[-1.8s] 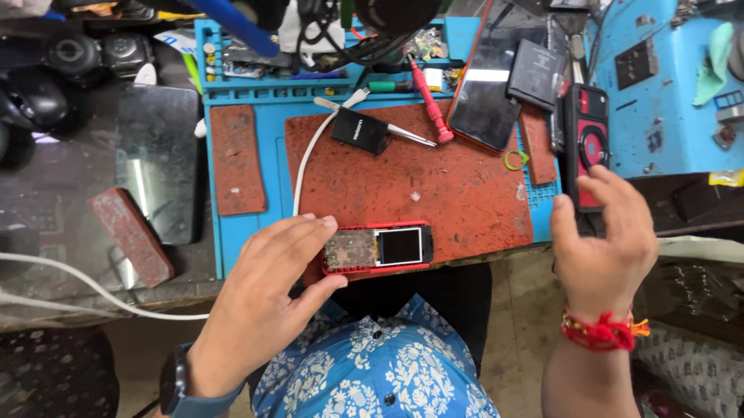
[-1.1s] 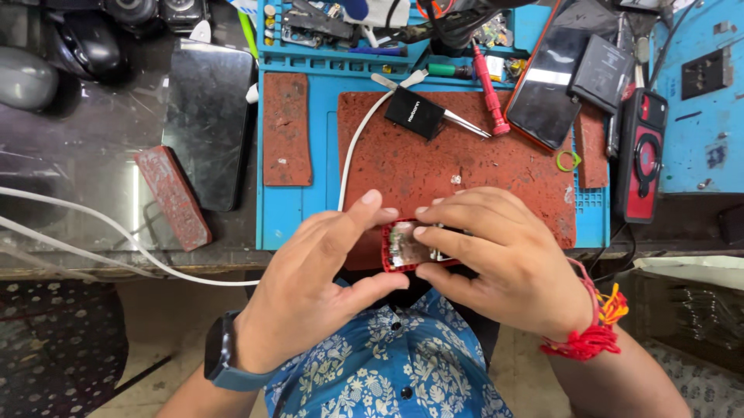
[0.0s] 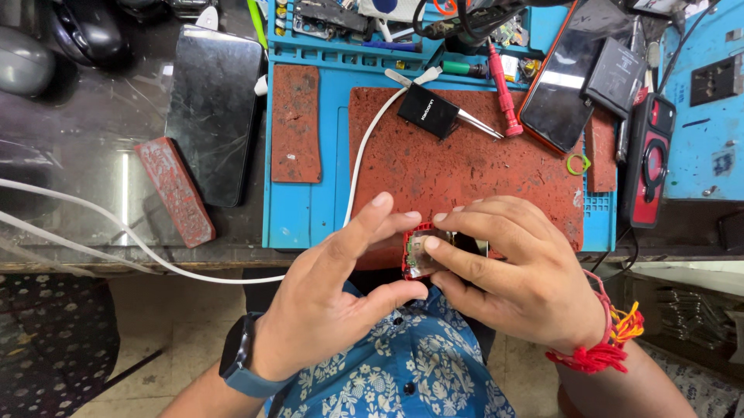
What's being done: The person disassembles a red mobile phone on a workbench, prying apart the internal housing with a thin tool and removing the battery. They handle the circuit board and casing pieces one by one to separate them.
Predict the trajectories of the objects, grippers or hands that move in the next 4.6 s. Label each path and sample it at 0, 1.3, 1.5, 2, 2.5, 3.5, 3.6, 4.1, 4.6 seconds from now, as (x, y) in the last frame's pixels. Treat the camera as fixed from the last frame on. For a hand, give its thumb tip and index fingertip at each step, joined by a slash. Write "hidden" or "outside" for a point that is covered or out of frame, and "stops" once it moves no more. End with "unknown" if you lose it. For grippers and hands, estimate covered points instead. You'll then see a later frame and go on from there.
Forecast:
red keypad phone with exposed screen and circuit board: (446, 250) (452, 245) (454, 262) (463, 267) (466, 273) (464, 272) (467, 275) (469, 273) (473, 291)
left hand: (423, 300)/(386, 194) (403, 279)/(385, 217) (433, 308)/(421, 236) (449, 302)/(448, 255) (452, 306)/(451, 260) (443, 331)/(441, 258) (445, 332)/(442, 260) (446, 335)/(450, 262) (444, 343)/(452, 275)
right hand: (437, 274)/(427, 243) (497, 256)/(510, 199) (499, 265)/(502, 215) (492, 293)/(517, 251) (487, 299)/(534, 255) (485, 373)/(504, 341) (524, 320)/(540, 294) (510, 284)/(529, 259) (517, 355)/(523, 337)

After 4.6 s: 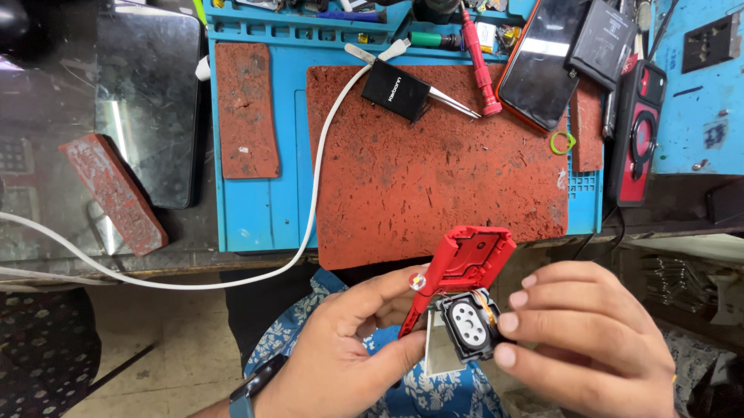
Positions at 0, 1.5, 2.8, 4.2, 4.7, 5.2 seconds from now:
red keypad phone with exposed screen and circuit board: (453, 290) (452, 274) (462, 281) (457, 271) (443, 261) (411, 217)
left hand: (425, 347)/(431, 272) (424, 331)/(434, 260) (430, 329)/(450, 264) (430, 325)/(441, 255) (408, 301)/(418, 237) (391, 218)/(385, 175)
right hand: (502, 361)/(507, 344) (476, 254)/(477, 212) (472, 260)/(462, 237) (472, 257)/(448, 210) (490, 232)/(457, 212) (465, 216)/(467, 182)

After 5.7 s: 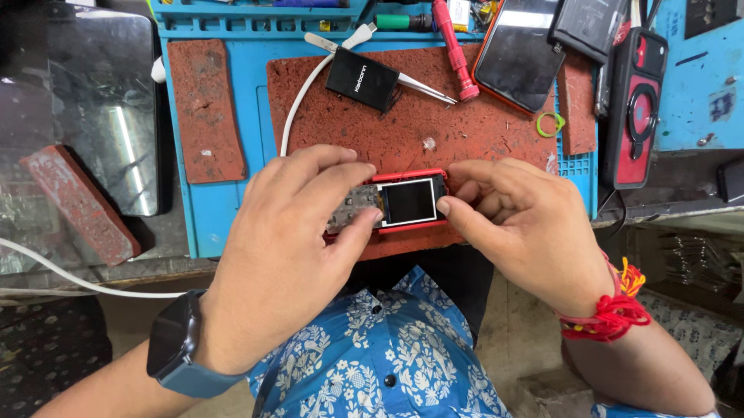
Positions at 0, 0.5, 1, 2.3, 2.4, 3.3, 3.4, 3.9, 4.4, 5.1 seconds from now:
red keypad phone with exposed screen and circuit board: (386, 204) (383, 206) (385, 209) (396, 214) (391, 213) (398, 213) (399, 213) (402, 215) (395, 208) (398, 216)
left hand: (373, 220)/(366, 168) (374, 254)/(384, 209) (379, 256)/(384, 195) (392, 257)/(385, 174) (390, 255)/(378, 172) (391, 250)/(395, 193) (391, 251)/(393, 193) (389, 257)/(391, 198) (392, 252)/(391, 180) (398, 259)/(395, 181)
right hand: (449, 206)/(452, 176) (426, 249)/(427, 209) (431, 240)/(436, 204) (448, 228)/(458, 192) (447, 230)/(453, 194) (439, 196)/(440, 165) (437, 189)/(443, 167) (449, 199)/(459, 182) (492, 202)/(482, 172) (486, 238)/(463, 217)

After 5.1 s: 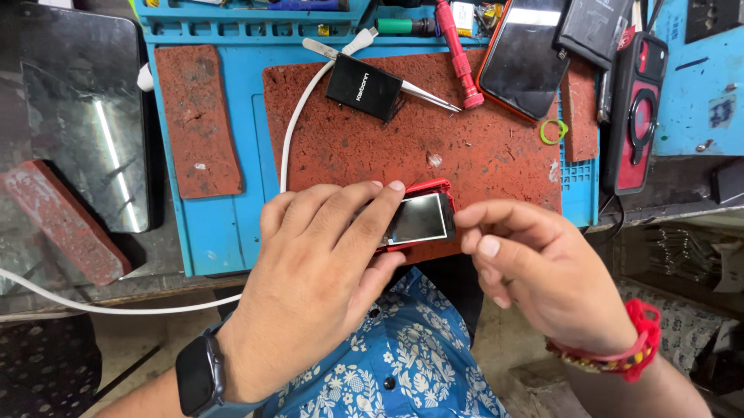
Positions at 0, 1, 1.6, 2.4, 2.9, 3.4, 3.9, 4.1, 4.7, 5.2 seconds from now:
red keypad phone with exposed screen and circuit board: (398, 221) (399, 222) (391, 224) (394, 220) (393, 219) (398, 218) (400, 219) (408, 219) (411, 217) (413, 212)
left hand: (399, 267)/(396, 186) (415, 255)/(408, 194) (416, 263)/(397, 189) (412, 264)/(392, 184) (413, 262)/(391, 181) (414, 259)/(398, 183) (412, 259)/(404, 188) (412, 260)/(408, 184) (423, 253)/(418, 167) (417, 256)/(412, 164)
right hand: (488, 241)/(463, 219) (466, 224)/(453, 185) (455, 239)/(439, 220) (439, 204)/(447, 190) (439, 205)/(458, 195) (440, 194)/(456, 181) (438, 198)/(455, 186) (448, 195)/(453, 181) (457, 192)/(454, 172) (455, 197)/(454, 181)

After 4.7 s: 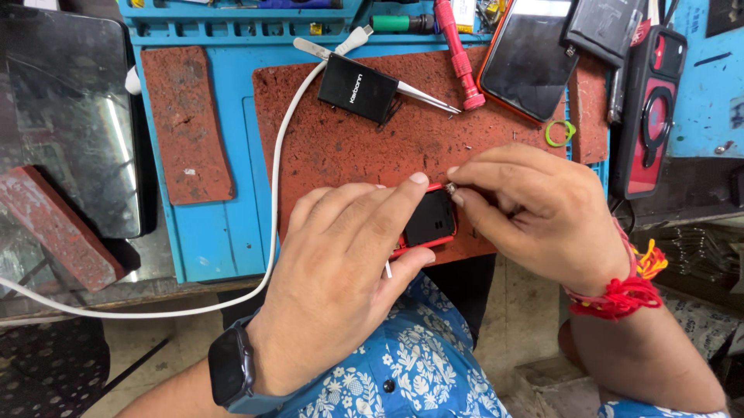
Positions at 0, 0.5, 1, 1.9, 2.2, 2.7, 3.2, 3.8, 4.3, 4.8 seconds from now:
red keypad phone with exposed screen and circuit board: (413, 225) (415, 220) (422, 215) (416, 216) (418, 213) (423, 211) (417, 211) (418, 209) (416, 210) (427, 217)
left hand: (425, 264)/(418, 176) (419, 267)/(412, 174) (424, 257)/(421, 175) (397, 259)/(426, 222) (421, 253)/(417, 205) (423, 248)/(425, 197) (406, 261)/(431, 228) (398, 260)/(427, 218) (400, 258)/(430, 213) (419, 262)/(423, 182)
right hand: (462, 196)/(459, 175) (460, 202)/(459, 186) (465, 199)/(458, 181) (466, 203)/(466, 190) (465, 204)/(467, 188) (462, 208)/(477, 192) (465, 212)/(467, 197) (466, 213)/(475, 201) (456, 214)/(461, 192) (478, 220)/(458, 187)

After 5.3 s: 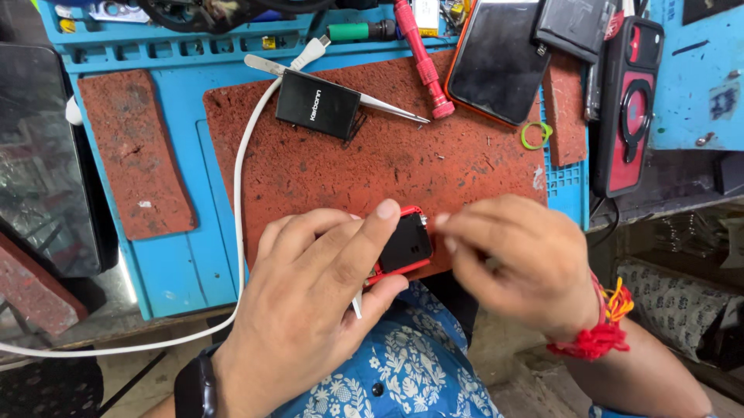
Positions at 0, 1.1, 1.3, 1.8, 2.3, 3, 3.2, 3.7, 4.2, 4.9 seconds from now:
red keypad phone with exposed screen and circuit board: (393, 247) (394, 231) (399, 224) (415, 243) (414, 362) (412, 387) (416, 389) (412, 394) stops
left hand: (399, 290)/(391, 202) (385, 307)/(444, 214) (389, 305)/(449, 212) (406, 298)/(450, 209) (451, 409)/(400, 309) (431, 401)/(427, 350) (438, 407)/(431, 356) (438, 412)/(431, 365) (421, 397)/(422, 357) (421, 398)/(412, 374)
right hand: (447, 234)/(441, 217) (447, 227)/(437, 210) (447, 230)/(446, 217) (469, 249)/(471, 216) (451, 336)/(431, 312) (455, 379)/(448, 357) (459, 380)/(455, 360) (450, 382)/(455, 363) (456, 373)/(441, 341) (451, 386)/(443, 368)

